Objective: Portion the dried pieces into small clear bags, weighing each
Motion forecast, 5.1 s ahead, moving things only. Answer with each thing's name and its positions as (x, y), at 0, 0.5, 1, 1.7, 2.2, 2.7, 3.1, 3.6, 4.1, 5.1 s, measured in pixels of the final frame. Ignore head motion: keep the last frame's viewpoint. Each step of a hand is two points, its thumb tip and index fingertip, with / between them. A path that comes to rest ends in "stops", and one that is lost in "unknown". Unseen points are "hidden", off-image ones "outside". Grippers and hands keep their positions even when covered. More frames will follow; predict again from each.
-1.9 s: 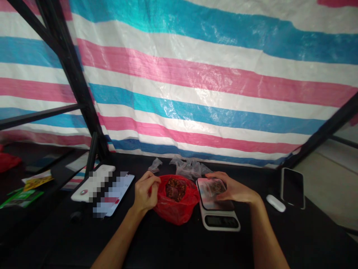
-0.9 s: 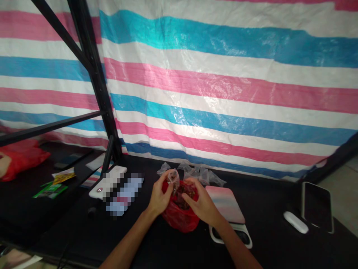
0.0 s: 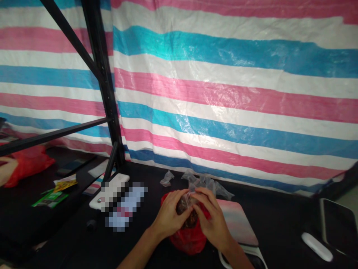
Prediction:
small clear bag of dried pieces: (183, 202) (182, 201) (182, 200) (190, 203) (236, 205) (234, 219) (234, 219) (234, 219) (234, 217) (197, 213)
small clear scoop cup: (191, 196) (191, 195) (191, 193) (188, 202) (186, 208) stops
left hand: (191, 206)/(190, 191) (189, 206)/(189, 190) (188, 205)/(189, 191) (183, 201)/(186, 183) (181, 200)/(185, 186) (180, 198)/(186, 192) (176, 198)/(183, 195) (174, 198)/(181, 197) (177, 199)/(183, 199) (175, 198)/(181, 200)
right hand: (196, 204)/(190, 195) (198, 202)/(196, 196) (198, 201)/(197, 193) (187, 209)/(188, 193) (237, 212)/(224, 199) (250, 206)/(240, 198) (253, 203)/(245, 201) (251, 205)/(245, 202) (236, 223)/(224, 205) (196, 218)/(190, 199)

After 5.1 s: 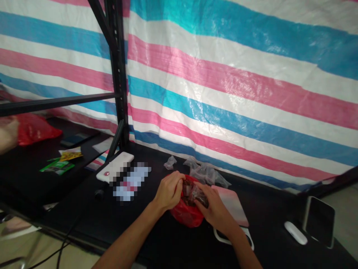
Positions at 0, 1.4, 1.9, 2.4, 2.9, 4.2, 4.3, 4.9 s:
small clear bag of dried pieces: (198, 196) (233, 201) (236, 208) (235, 202) (236, 204) (199, 187) (202, 185) (182, 178)
left hand: (181, 180)/(187, 183) (182, 182)/(187, 183) (184, 184)/(190, 186) (189, 188)/(194, 192) (186, 185)/(191, 189) (182, 181)/(186, 186) (186, 183)/(188, 185) (186, 182)/(187, 169)
right hand: (197, 200)/(193, 183) (236, 206)/(225, 190) (246, 204)/(235, 190) (241, 213)/(227, 191) (240, 214)/(229, 189) (205, 190)/(194, 184) (203, 187)/(193, 179) (189, 184)/(190, 181)

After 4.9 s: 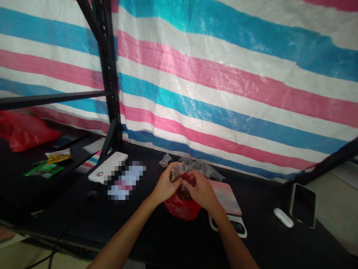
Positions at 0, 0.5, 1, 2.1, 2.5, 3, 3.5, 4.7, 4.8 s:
small clear bag of dried pieces: (177, 173) (174, 171) (176, 174) (178, 177) (185, 179) (226, 192) (223, 192) stops
small clear scoop cup: hidden hidden (190, 170) hidden hidden (186, 186) stops
left hand: (181, 178)/(182, 165) (176, 174)/(178, 168) (180, 176)/(181, 169) (178, 168)/(182, 165) (178, 170)/(185, 164) stops
right hand: (184, 179)/(185, 176) (188, 185)/(180, 172) (193, 175)/(194, 162) (183, 187)/(181, 172) (181, 184)/(182, 170) (225, 189)/(220, 183) (224, 188)/(221, 181) (220, 195)/(219, 186) (220, 193)/(219, 186)

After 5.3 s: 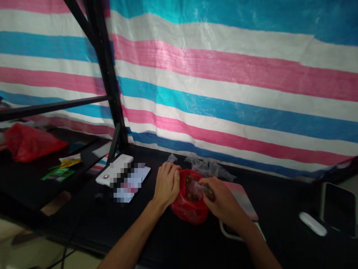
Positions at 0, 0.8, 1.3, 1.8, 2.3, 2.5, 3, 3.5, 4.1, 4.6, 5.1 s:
small clear bag of dried pieces: (204, 191) (205, 192) (209, 189) (237, 197) (239, 199) (239, 199) (245, 201) (241, 202) (240, 200) (203, 192) (202, 192)
left hand: (177, 170)/(181, 171) (181, 172)/(185, 173) (172, 168)/(177, 169) (178, 172)/(183, 172) (185, 182)/(190, 183) (183, 180)/(188, 181) (179, 177)/(184, 179) (176, 177)/(183, 178) (183, 180)/(188, 182) (181, 178)/(185, 182) (179, 177)/(183, 181)
right hand: (204, 193)/(197, 185) (201, 191)/(197, 185) (206, 189)/(205, 181) (246, 199)/(244, 184) (260, 202)/(256, 191) (254, 203)/(248, 192) (242, 200)/(240, 191) (236, 202)/(238, 190) (234, 200)/(236, 190) (202, 194)/(194, 181) (198, 191)/(191, 180)

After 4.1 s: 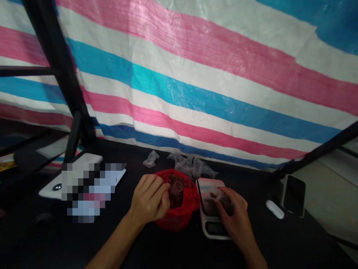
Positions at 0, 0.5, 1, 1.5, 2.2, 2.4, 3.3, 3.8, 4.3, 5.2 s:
small clear bag of dried pieces: (223, 200) (187, 197) (186, 197) (189, 194) (222, 202) (223, 199) (222, 196) (221, 192) (185, 192) (200, 185)
red plastic bag of dried pieces: (176, 201) (176, 201) (176, 201) (176, 201) (174, 198) (173, 196) (170, 196) (174, 200) (173, 202) (175, 199)
left hand: (165, 189)/(171, 190) (162, 187)/(168, 190) (160, 186)/(165, 189) (164, 185)/(166, 191) (170, 195)/(173, 200) (173, 197)/(176, 204) (191, 217)/(197, 222) (167, 190)/(173, 194) (165, 187)/(169, 194) (167, 187)/(170, 195)
right hand: (217, 200)/(219, 190) (186, 199)/(177, 185) (182, 195)/(174, 184) (183, 194)/(179, 184) (228, 203)/(228, 186) (224, 205)/(223, 188) (221, 196)/(220, 179) (216, 194)/(211, 182) (187, 195)/(175, 183) (196, 188)/(191, 177)

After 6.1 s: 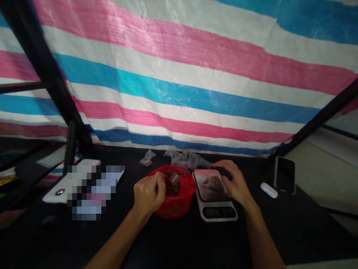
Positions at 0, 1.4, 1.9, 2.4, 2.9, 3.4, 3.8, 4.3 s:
small clear bag of dried pieces: (213, 183) (177, 176) (177, 183) (174, 185) (175, 183) (179, 180) (177, 179) (211, 177)
red plastic bag of dried pieces: (173, 193) (171, 196) (168, 194) (166, 190) (166, 189) (165, 188) (163, 188) (167, 187)
left hand: (160, 177)/(163, 184) (157, 174)/(157, 173) (158, 169)/(161, 173) (154, 168)/(158, 171) (152, 165)/(157, 170) (155, 167)/(158, 172) stops
right hand: (223, 179)/(212, 168) (175, 182)/(167, 171) (178, 181)/(174, 183) (176, 181)/(170, 181) (177, 180)/(171, 179) (180, 178)/(171, 173) (176, 180)/(169, 171) (203, 178)/(202, 170)

